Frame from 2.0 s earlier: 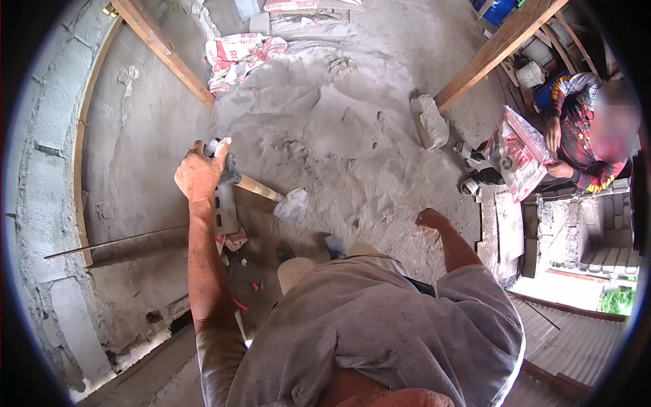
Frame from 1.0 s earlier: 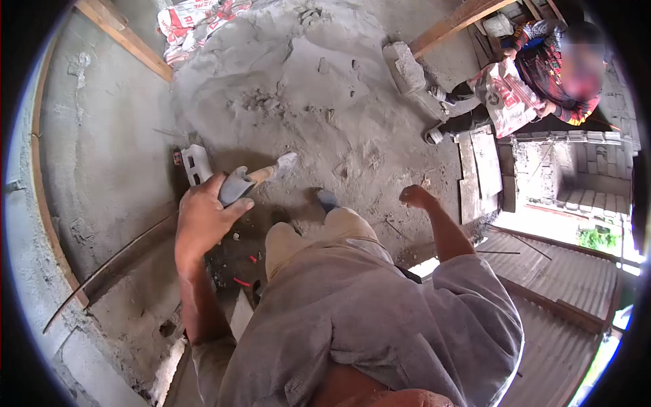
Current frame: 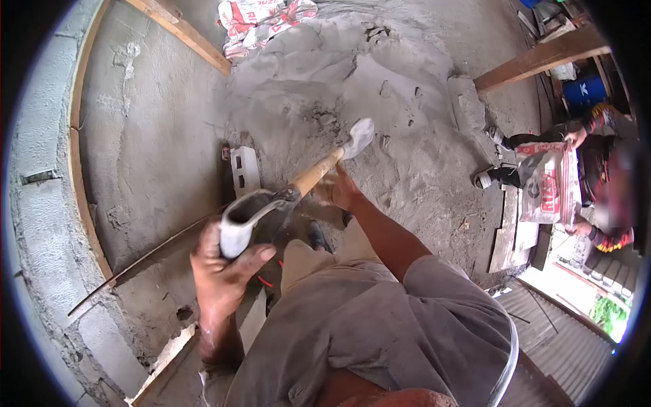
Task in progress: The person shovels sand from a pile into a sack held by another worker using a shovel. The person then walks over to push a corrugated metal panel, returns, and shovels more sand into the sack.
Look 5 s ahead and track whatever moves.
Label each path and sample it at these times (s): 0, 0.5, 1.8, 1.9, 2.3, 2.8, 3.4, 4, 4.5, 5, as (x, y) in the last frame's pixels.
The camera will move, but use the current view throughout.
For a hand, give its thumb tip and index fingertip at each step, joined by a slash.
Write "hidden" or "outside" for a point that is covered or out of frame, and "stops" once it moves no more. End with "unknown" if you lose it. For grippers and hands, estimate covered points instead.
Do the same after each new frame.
wooden-handled shovel: (315, 173) (266, 191) (286, 188) (297, 154) (299, 154) (298, 171) (334, 132) (264, 179) (316, 138) (308, 160)
left hand: (269, 247)/(245, 222) (188, 273)/(184, 269) (233, 278)/(232, 282) (249, 211)/(249, 214) (251, 204)/(253, 208) (222, 231)/(223, 233) (259, 174)/(250, 169) (200, 251)/(199, 253) (266, 174)/(265, 175) (248, 220)/(249, 222)
right hand: (338, 161)/(321, 175) (298, 153)/(298, 158) (283, 170)/(283, 172) (303, 136)/(304, 136) (307, 141)/(308, 143) (308, 152)/(310, 154) (368, 119)/(365, 124) (263, 170)/(262, 173) (328, 128)/(328, 130) (314, 144)/(315, 146)

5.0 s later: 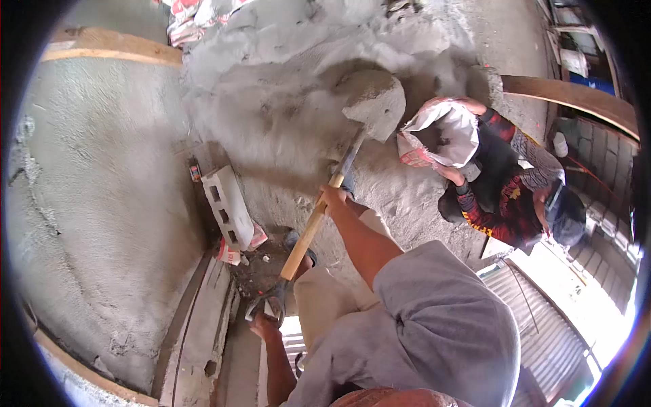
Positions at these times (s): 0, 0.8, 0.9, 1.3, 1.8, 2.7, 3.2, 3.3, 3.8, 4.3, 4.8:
wooden-handled shovel: (317, 216) (403, 237) (409, 242) (310, 262) (264, 260) (303, 205) (346, 232) (376, 240) (284, 238) (264, 195) (275, 174)
left hand: (261, 309)/(263, 309) (317, 351)/(304, 354) (329, 364)/(318, 366) (234, 351)/(231, 347) (247, 358)/(251, 361) (247, 306)/(248, 305) (245, 317)/(236, 314) (289, 343)/(273, 341) (226, 338)/(227, 335) (238, 297)/(241, 295) (241, 266)/(238, 264)
right hand: (320, 184)/(322, 187) (423, 169)/(419, 175) (430, 173)/(425, 178) (328, 205)/(324, 213) (258, 244)/(259, 246) (303, 178)/(305, 182) (371, 181)/(368, 186) (406, 174)/(403, 178) (286, 206)/(286, 212) (259, 172)/(261, 174) (276, 143)/(278, 144)

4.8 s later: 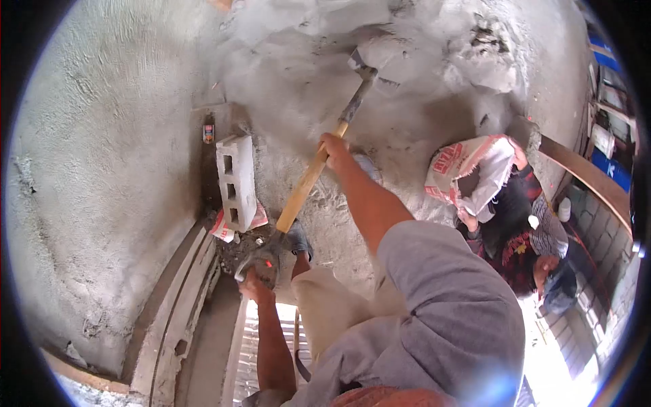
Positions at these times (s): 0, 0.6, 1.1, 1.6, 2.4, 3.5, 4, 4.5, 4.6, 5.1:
wooden-handled shovel: (314, 170) (372, 261) (371, 252) (312, 190) (352, 226) (343, 253) (363, 164) (370, 173) (375, 182) (388, 251)
left hand: (250, 264)/(246, 260) (235, 322)/(227, 314) (215, 333)/(210, 332) (231, 300)/(222, 291) (252, 309)/(249, 309) (218, 350)/(219, 353) (247, 251)/(246, 241) (270, 237)/(263, 234) (269, 251)/(267, 253) (232, 326)/(231, 333)
right hand: (321, 133)/(323, 135) (399, 217)/(395, 221) (389, 213)/(382, 214) (322, 162)/(319, 165) (367, 188)/(367, 194) (358, 212)/(354, 216) (373, 139)/(372, 142) (391, 144)/(389, 148) (390, 154)/(386, 158) (412, 215)/(405, 220)

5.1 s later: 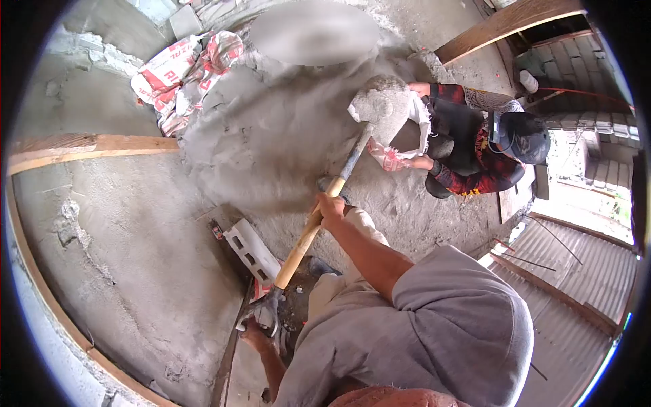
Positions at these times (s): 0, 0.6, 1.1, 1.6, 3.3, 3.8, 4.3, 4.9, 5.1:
wooden-handled shovel: (315, 219) (314, 219) (301, 259) (285, 190) (294, 180) (290, 159) (299, 202) (319, 191) (287, 193)
left hand: (252, 313)/(254, 319) (257, 331)/(256, 330) (301, 347)/(306, 348) (271, 269)/(270, 269) (279, 287)/(275, 290) (263, 253)/(264, 255) (248, 301)/(246, 299) (239, 288)/(232, 291) (208, 312)/(206, 318)
right hand: (319, 190)/(320, 196) (319, 188)/(315, 193) (288, 241)/(291, 242) (278, 168)/(281, 170) (288, 156)/(289, 159) (286, 133)/(288, 135) (296, 173)/(298, 178) (340, 149)/(337, 158) (298, 158)/(296, 166)

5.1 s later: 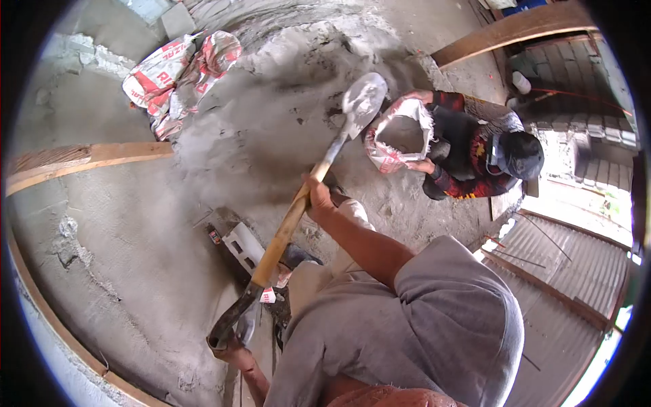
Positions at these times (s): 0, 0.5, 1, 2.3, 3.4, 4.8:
wooden-handled shovel: (298, 208) (249, 162) (274, 188) (380, 203) (421, 317) (324, 380)
left hand: (227, 327)/(224, 333) (240, 278)/(242, 282) (260, 279)/(263, 280) (349, 343)/(356, 334) (423, 323)/(412, 313) outside
right hand: (306, 172)/(304, 178) (243, 146)/(243, 145) (267, 162)/(269, 165) (378, 150)/(376, 156) (437, 326)/(422, 300) (288, 394)/(284, 372)

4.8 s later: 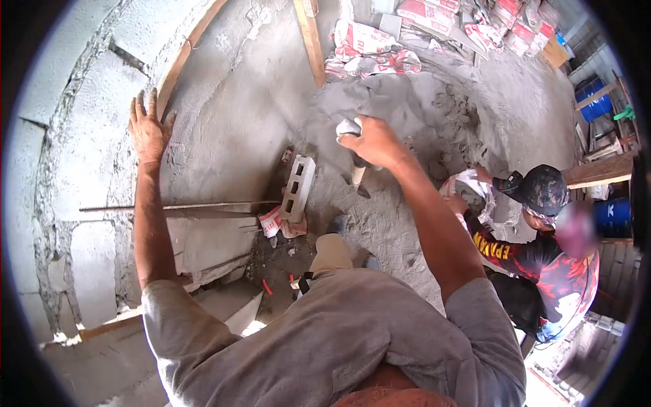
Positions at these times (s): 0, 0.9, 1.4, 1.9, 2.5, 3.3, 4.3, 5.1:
wooden-handled shovel: (358, 173) (281, 142) (282, 132) (298, 133) (302, 138) (303, 141) (326, 145) (323, 139)
left hand: (171, 109)/(154, 86) (171, 100)/(173, 74) (160, 96)/(173, 76) stops
right hand: (342, 133)/(355, 127) (256, 108)/(269, 103) (267, 84)/(281, 84) (310, 76)/(319, 77) (325, 85)/(331, 86) (331, 88)/(337, 90) (368, 103)/(373, 106) (360, 95)/(363, 98)

